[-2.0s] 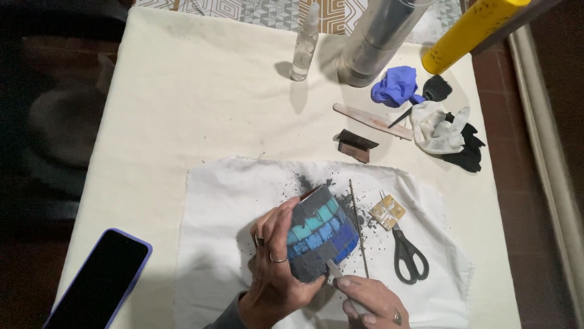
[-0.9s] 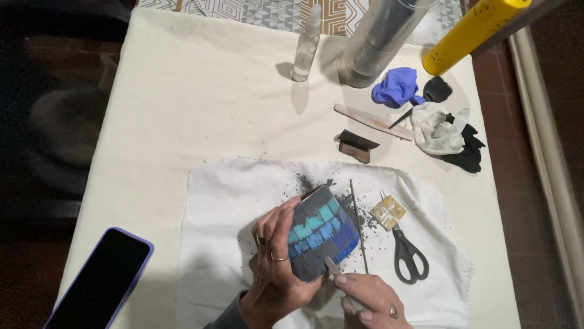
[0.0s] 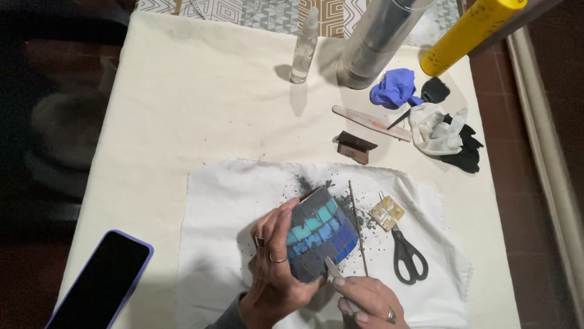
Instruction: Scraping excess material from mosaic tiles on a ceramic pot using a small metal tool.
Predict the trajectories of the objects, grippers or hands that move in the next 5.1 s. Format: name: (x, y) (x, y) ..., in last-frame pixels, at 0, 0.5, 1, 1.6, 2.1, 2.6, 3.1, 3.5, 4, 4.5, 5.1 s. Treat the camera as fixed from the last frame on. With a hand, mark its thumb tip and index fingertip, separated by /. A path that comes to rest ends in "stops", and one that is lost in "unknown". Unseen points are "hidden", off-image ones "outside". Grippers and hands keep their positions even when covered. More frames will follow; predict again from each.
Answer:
small flat metal scraping tool: (344, 287) (344, 284) (345, 281) (350, 285) (346, 277) (344, 275) (346, 284) (347, 290) (337, 274) (341, 283) (340, 278)
right hand: (341, 304)/(357, 314) (343, 306)/(354, 307) (356, 302)/(342, 276) (349, 299)/(363, 302) (338, 302)/(357, 299) (342, 302)/(355, 299) (343, 308)/(355, 305) (342, 307)/(358, 311) (332, 293)/(349, 299) (338, 300)/(351, 305) (335, 301)/(348, 304)

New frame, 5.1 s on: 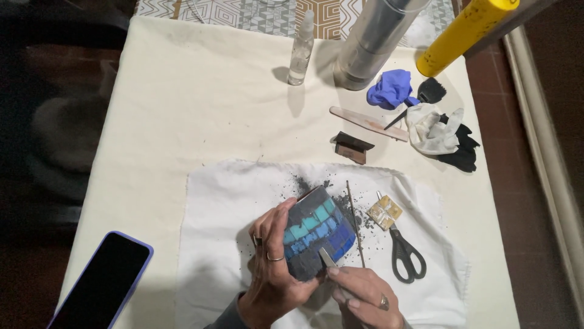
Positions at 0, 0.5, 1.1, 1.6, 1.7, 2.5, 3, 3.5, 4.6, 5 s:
small flat metal scraping tool: (339, 278) (343, 277) (350, 284) (358, 285) (380, 278) (370, 214) (374, 219) (370, 222) (371, 217) (364, 211)
right hand: (334, 300)/(347, 303) (340, 300)/(359, 301) (349, 296)/(363, 302) (356, 294)/(373, 302) (383, 284)/(410, 280) (377, 211)/(385, 183) (379, 219)/(395, 188) (372, 223)/(391, 193) (372, 216)/(394, 186) (382, 204)/(385, 179)

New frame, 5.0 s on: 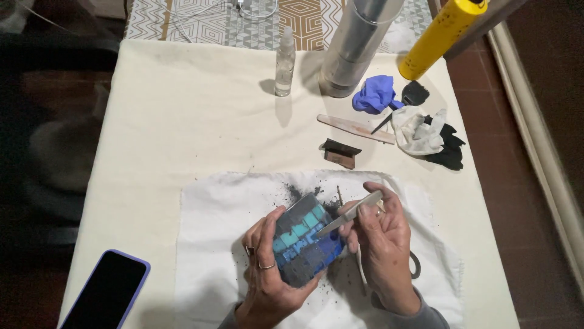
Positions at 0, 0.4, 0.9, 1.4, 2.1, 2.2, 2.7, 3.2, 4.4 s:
blue mosaic ceramic pot: (305, 239) (305, 241) (305, 241) (304, 241) (304, 240) (303, 241) (303, 241) (304, 241) (345, 215)
small flat metal scraping tool: (349, 214) (335, 223) (347, 217) (332, 226) (333, 227) (339, 223) (333, 226) (338, 219) (446, 221)
left hand: (325, 266)/(276, 216) (326, 264)/(274, 217) (326, 266)/(275, 216) (326, 264)/(273, 217) (323, 266)/(272, 217) (327, 265)/(273, 217) (322, 264)/(272, 218) (322, 267)/(274, 217) (325, 255)/(354, 184)
right hand: (366, 207)/(368, 182) (343, 218)/(349, 190) (356, 212)/(366, 183) (339, 222)/(348, 191) (338, 223)/(350, 190) (342, 220)/(356, 189) (336, 224)/(350, 192) (344, 215)/(361, 187) (455, 217)/(480, 200)

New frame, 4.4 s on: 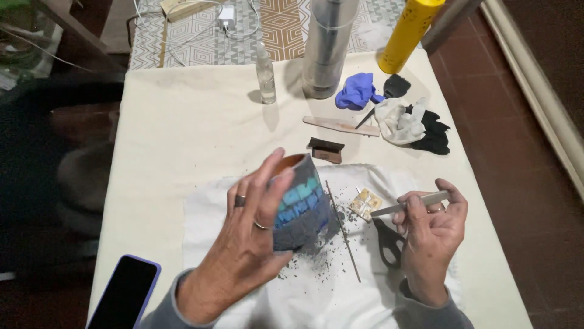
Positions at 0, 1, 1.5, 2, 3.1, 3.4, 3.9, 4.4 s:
blue mosaic ceramic pot: (297, 203) (290, 226) stops
small flat metal scraping tool: (410, 204) (333, 278) (328, 278) (330, 283) (333, 284) (325, 279) stops
left hand: (292, 244)/(289, 172) (306, 255)/(260, 201) (306, 254)/(262, 200) (303, 249)/(259, 201) (299, 250)/(256, 200) (300, 248)/(256, 200) (300, 253)/(256, 201) (305, 252)/(257, 200)
right hand: (415, 198)/(441, 180) (351, 305)/(348, 298) (341, 301)/(338, 293) (345, 306)/(332, 286) (347, 307)/(332, 287) (331, 301)/(337, 305) (338, 305)/(328, 290) (340, 302)/(338, 302)

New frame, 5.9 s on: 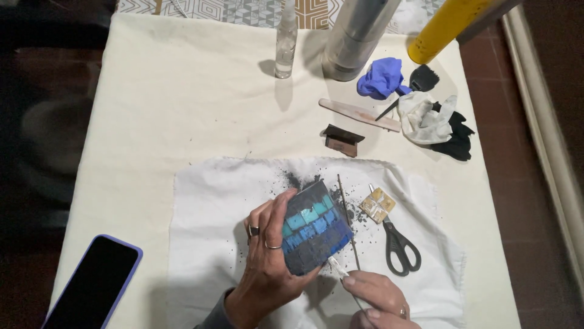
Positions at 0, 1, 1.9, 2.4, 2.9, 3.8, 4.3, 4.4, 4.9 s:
small flat metal scraping tool: (351, 284) (352, 282) (350, 277) (349, 280) (336, 275) (333, 277) (334, 279) (334, 278) (334, 272)
right hand: (366, 310)/(368, 312) (369, 305)/(376, 304) (360, 302)/(371, 299) (361, 303)/(369, 302) (338, 300)/(347, 298) (337, 301)/(340, 300) (340, 303)/(345, 301) (336, 302)/(341, 299) (337, 295)/(343, 293)

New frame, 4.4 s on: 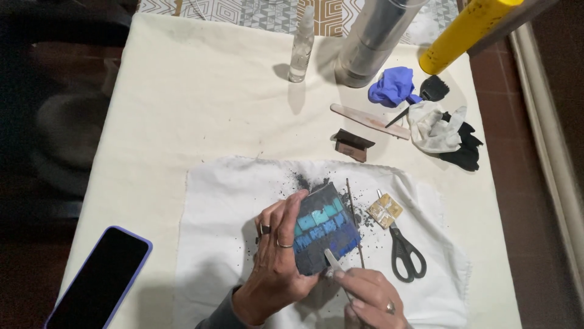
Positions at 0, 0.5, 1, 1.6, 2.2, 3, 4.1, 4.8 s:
small flat metal scraping tool: (345, 279) (346, 273) (337, 269) (349, 291) (347, 290) (350, 289) (358, 272) (341, 272)
left hand: (329, 256)/(297, 197) (338, 261)/(298, 196) (339, 262)/(299, 199) (331, 258)/(296, 196) (332, 258)/(299, 196) (332, 258)/(299, 197) (339, 263)/(296, 199) (330, 260)/(296, 200)
right hand: (346, 303)/(352, 300) (347, 296)/(354, 294) (334, 295)/(345, 294) (358, 310)/(360, 308) (358, 308)/(347, 288) (347, 317)/(355, 315) (357, 295)/(369, 293) (335, 296)/(346, 295)

